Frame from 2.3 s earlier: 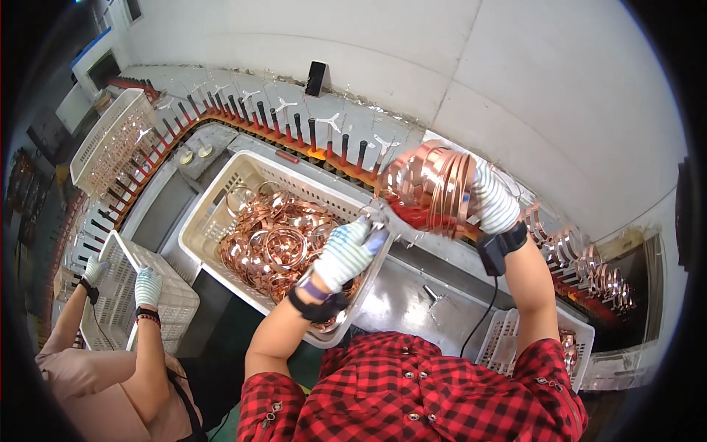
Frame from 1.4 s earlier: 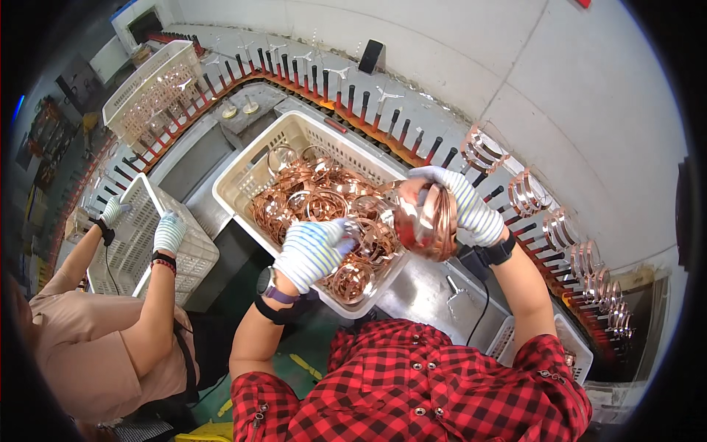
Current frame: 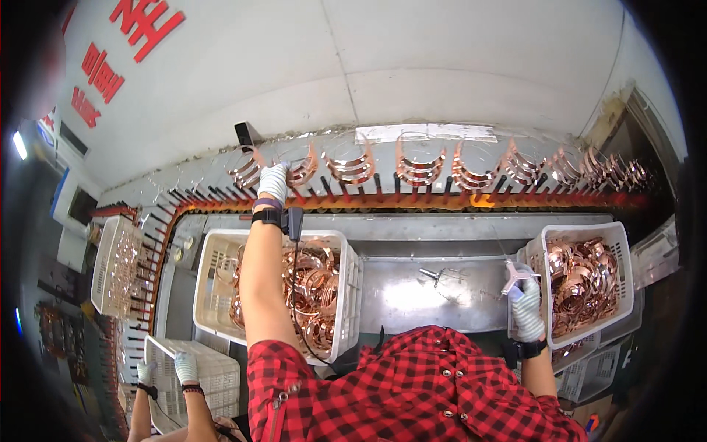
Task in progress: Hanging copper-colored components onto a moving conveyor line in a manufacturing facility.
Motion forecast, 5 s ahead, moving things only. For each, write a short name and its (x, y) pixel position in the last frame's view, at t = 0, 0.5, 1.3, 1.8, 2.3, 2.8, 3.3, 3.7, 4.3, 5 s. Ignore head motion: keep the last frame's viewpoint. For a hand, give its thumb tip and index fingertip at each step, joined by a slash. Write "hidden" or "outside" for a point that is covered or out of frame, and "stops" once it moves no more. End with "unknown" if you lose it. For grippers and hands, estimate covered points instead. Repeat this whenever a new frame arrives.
three-pronged metal hanger: (516, 275) (559, 280) (549, 291) (544, 287) (551, 293) (570, 316) (575, 317) (576, 318) (584, 318) (524, 268)
bunch of copper rings: (296, 169) (385, 157) (468, 151) (505, 159) (582, 185) (601, 191) (599, 168) (639, 217) hidden hidden
left hand: (288, 160)/(286, 161) (373, 148)/(374, 152) (459, 141)/(454, 122) (487, 149)/(483, 141) (573, 164)/(567, 165) (600, 174)/(602, 155) (597, 158)/(589, 155) (641, 200)/(642, 188) (582, 230)/(579, 221) (421, 334)/(415, 322)
right hand: (509, 283)/(510, 274) (557, 285)/(558, 278) (549, 298)/(551, 291) (541, 295)/(544, 288) (544, 299)/(546, 290) (570, 320)/(570, 311) (574, 324)/(577, 316) (575, 323)/(576, 316) (580, 321)/(582, 315) (520, 280)/(518, 275)

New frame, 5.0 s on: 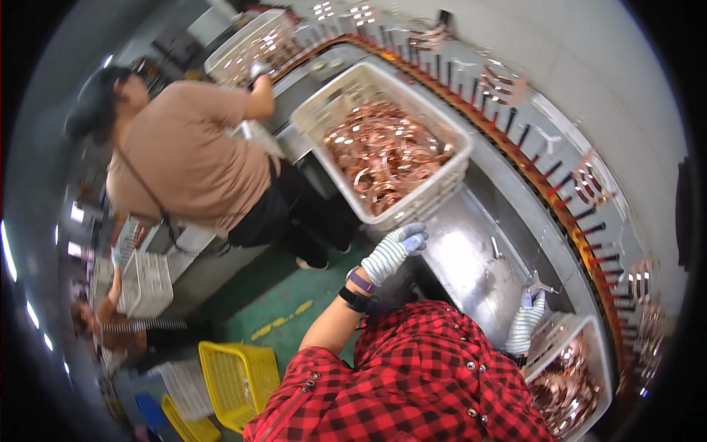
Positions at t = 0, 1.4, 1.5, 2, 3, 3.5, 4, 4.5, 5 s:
three-pronged metal hanger: (538, 285) hidden hidden hidden (474, 291) (475, 320) (492, 321) (494, 334) (566, 331)
three-pronged metal hanger: (496, 252) (496, 252) (496, 252) (496, 252) (496, 252) (496, 252) (496, 252) (496, 252) (573, 335)
bunch of copper rings: hidden hidden hidden hidden hidden (501, 106) (554, 147) (576, 168) (574, 255)
left hand: (420, 238)/(424, 228) (326, 272)/(332, 273) (326, 271)/(332, 271) (337, 269)/(343, 269) (374, 209)/(390, 202) (502, 90)/(503, 95) (553, 133)/(550, 124) (581, 151)/(586, 144) (579, 233)/(584, 235)
right hand: (527, 291)/(529, 285) (326, 282)/(334, 272) (321, 274)/(330, 267) (384, 281)/(392, 275) (464, 295)/(466, 294) (473, 327)/(477, 319) (485, 327)/(488, 319) (490, 342)/(494, 334) (562, 323)/(572, 311)

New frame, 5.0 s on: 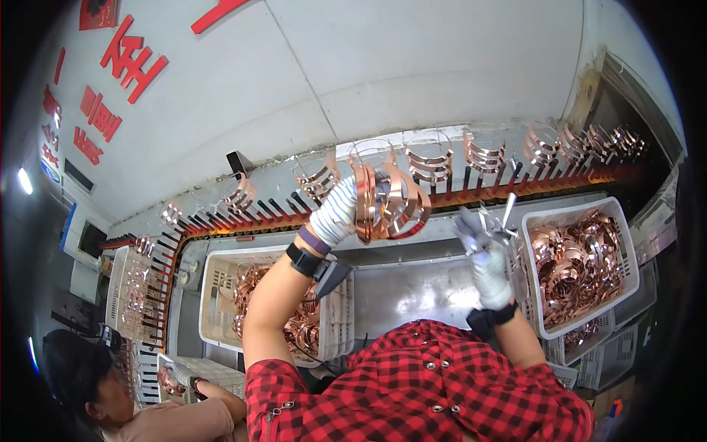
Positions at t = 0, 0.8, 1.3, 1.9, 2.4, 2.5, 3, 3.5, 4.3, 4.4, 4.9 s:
three-pronged metal hanger: (482, 236) (469, 251) (507, 257) (531, 297) (546, 316) (544, 318) (564, 339) (543, 340) (530, 389) (530, 379) (551, 346)
three-pronged metal hanger: (504, 221) (501, 236) (530, 236) (551, 279) (565, 313) (561, 314) (568, 331) (560, 322) (548, 396) (554, 383) (571, 327)
bunch of copper rings: (389, 202) (284, 186) (347, 176) (460, 158) (498, 155) (528, 164) (501, 151) (458, 149) (564, 250) (556, 248) (556, 248)
left hand: (364, 187)/(377, 180) (294, 180)/(298, 177) (359, 166)/(363, 154) (444, 138)/(442, 141) (488, 130)/(489, 119) (523, 146)/(520, 144) (502, 134)/(492, 140) (465, 133)/(473, 138) (587, 256)/(582, 235) (579, 230)/(569, 220) (482, 139)/(479, 124)
right hand: (465, 241)/(463, 220) (479, 262)/(480, 254) (506, 270)/(514, 251) (520, 301)/(526, 293) (537, 318)/(545, 316) (537, 320)/(546, 318) (560, 339)/(565, 330) (534, 343)/(547, 332) (524, 385)/(531, 384) (523, 378)/(533, 377) (543, 343)/(550, 338)

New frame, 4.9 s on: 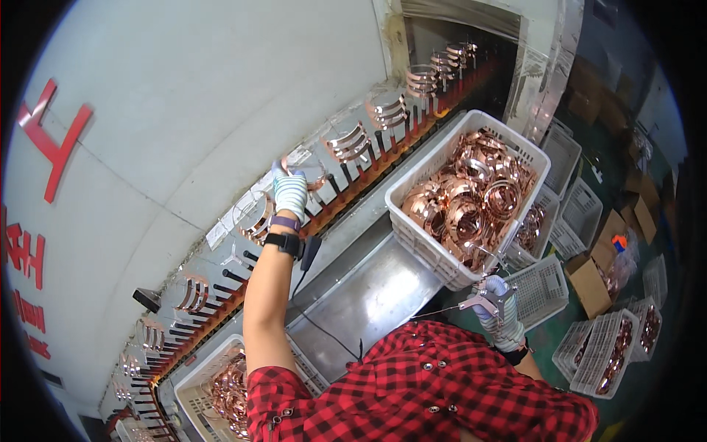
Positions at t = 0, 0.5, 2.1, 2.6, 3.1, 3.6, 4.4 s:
three-pronged metal hanger: (482, 299) (527, 258) (542, 235) (543, 222) (541, 223) (547, 228) (525, 202)
three-pronged metal hanger: (500, 254) (549, 222) (555, 209) (550, 189) (550, 188) (558, 199) (517, 170)
bunch of copper rings: (303, 173) (352, 123) (427, 84) (453, 81) (497, 131) (497, 131) hidden
small bunch of copper rings: hidden hidden hidden hidden (422, 82) (424, 79) (466, 187)
left hand: (293, 169)/(284, 156) (339, 130)/(334, 127) (409, 80)/(411, 88) (427, 87)/(411, 75) (464, 155)/(454, 135) (422, 72)/(423, 74) (458, 204)/(449, 194)
right hand: (469, 305)/(476, 292) (520, 263)/(524, 255) (535, 233)/(538, 230) (536, 223)/(536, 218) (536, 226)/(535, 220) (544, 222)/(539, 224) (517, 211)/(513, 204)

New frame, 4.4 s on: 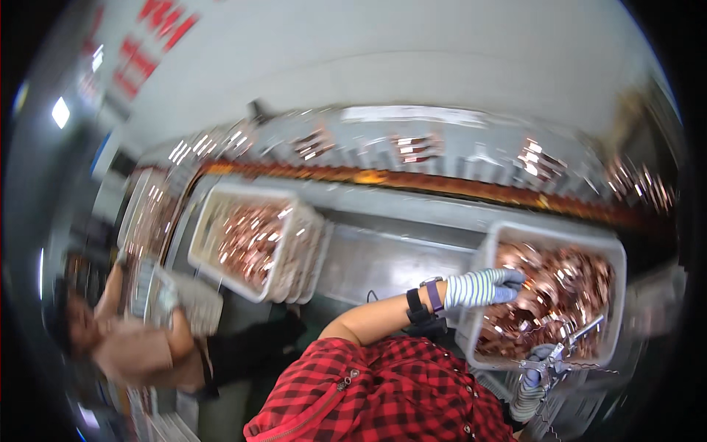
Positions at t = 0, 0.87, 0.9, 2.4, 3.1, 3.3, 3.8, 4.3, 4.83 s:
three-pronged metal hanger: (547, 365) (342, 330) (340, 330) (415, 337) (531, 328) (543, 332) (535, 355) (517, 361) (504, 350)
three-pronged metal hanger: (577, 336) (326, 304) (324, 305) (402, 319) (546, 316) (558, 320) (554, 346) (535, 355) (524, 342)
left hand: (515, 297)/(522, 280) (293, 327)/(295, 312) (292, 327)/(294, 312) (359, 369)/(352, 353) (471, 247)/(453, 227) (507, 220)/(500, 206) (578, 198)/(565, 207) (509, 161)/(524, 177) (481, 169)/(502, 172)
right hand: (533, 362)/(542, 352) (346, 339)/(344, 324) (344, 339)/(342, 324) (422, 345)/(411, 335) (529, 340)/(527, 335) (541, 339)/(538, 333) (533, 360)/(533, 355) (512, 371)/(514, 364) (498, 361)/(502, 358)

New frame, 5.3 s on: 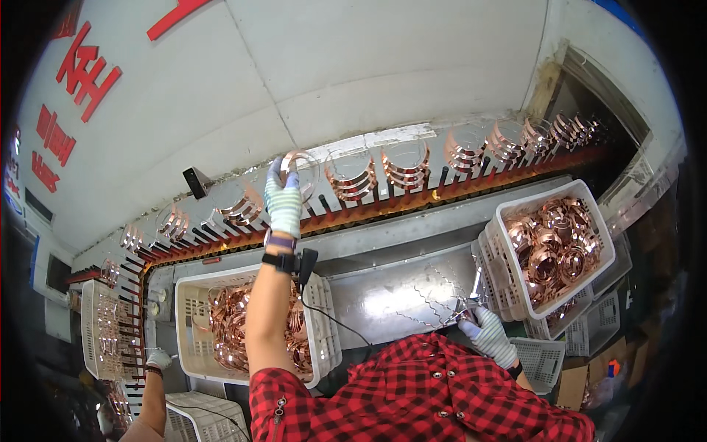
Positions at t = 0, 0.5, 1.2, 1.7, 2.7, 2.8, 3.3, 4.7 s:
three-pronged metal hanger: (461, 311) (487, 297) (532, 287) (565, 283) (586, 263) (586, 262) (585, 271) (608, 278)
three-pronged metal hanger: (475, 290) (501, 271) (542, 263) (576, 257) (595, 245) (595, 242) (598, 255) (619, 265)
bunch of copper rings: (298, 175) (353, 172) (429, 158) (491, 130) (536, 142) (554, 139) (534, 113) (572, 208)
left hand: (292, 170)/(281, 161) (346, 157)/(352, 165) (423, 143)/(412, 137) (481, 118)/(477, 124) (540, 126)/(533, 116) (553, 124)/(549, 115) (524, 104)/(517, 105) (547, 219)/(540, 210)
right hand: (462, 321)/(464, 312) (493, 307)/(491, 298) (529, 300)/(528, 287) (567, 293)/(563, 280) (586, 269)/(585, 260) (586, 268)/(586, 258) (583, 283)/(585, 270) (607, 280)/(607, 273)

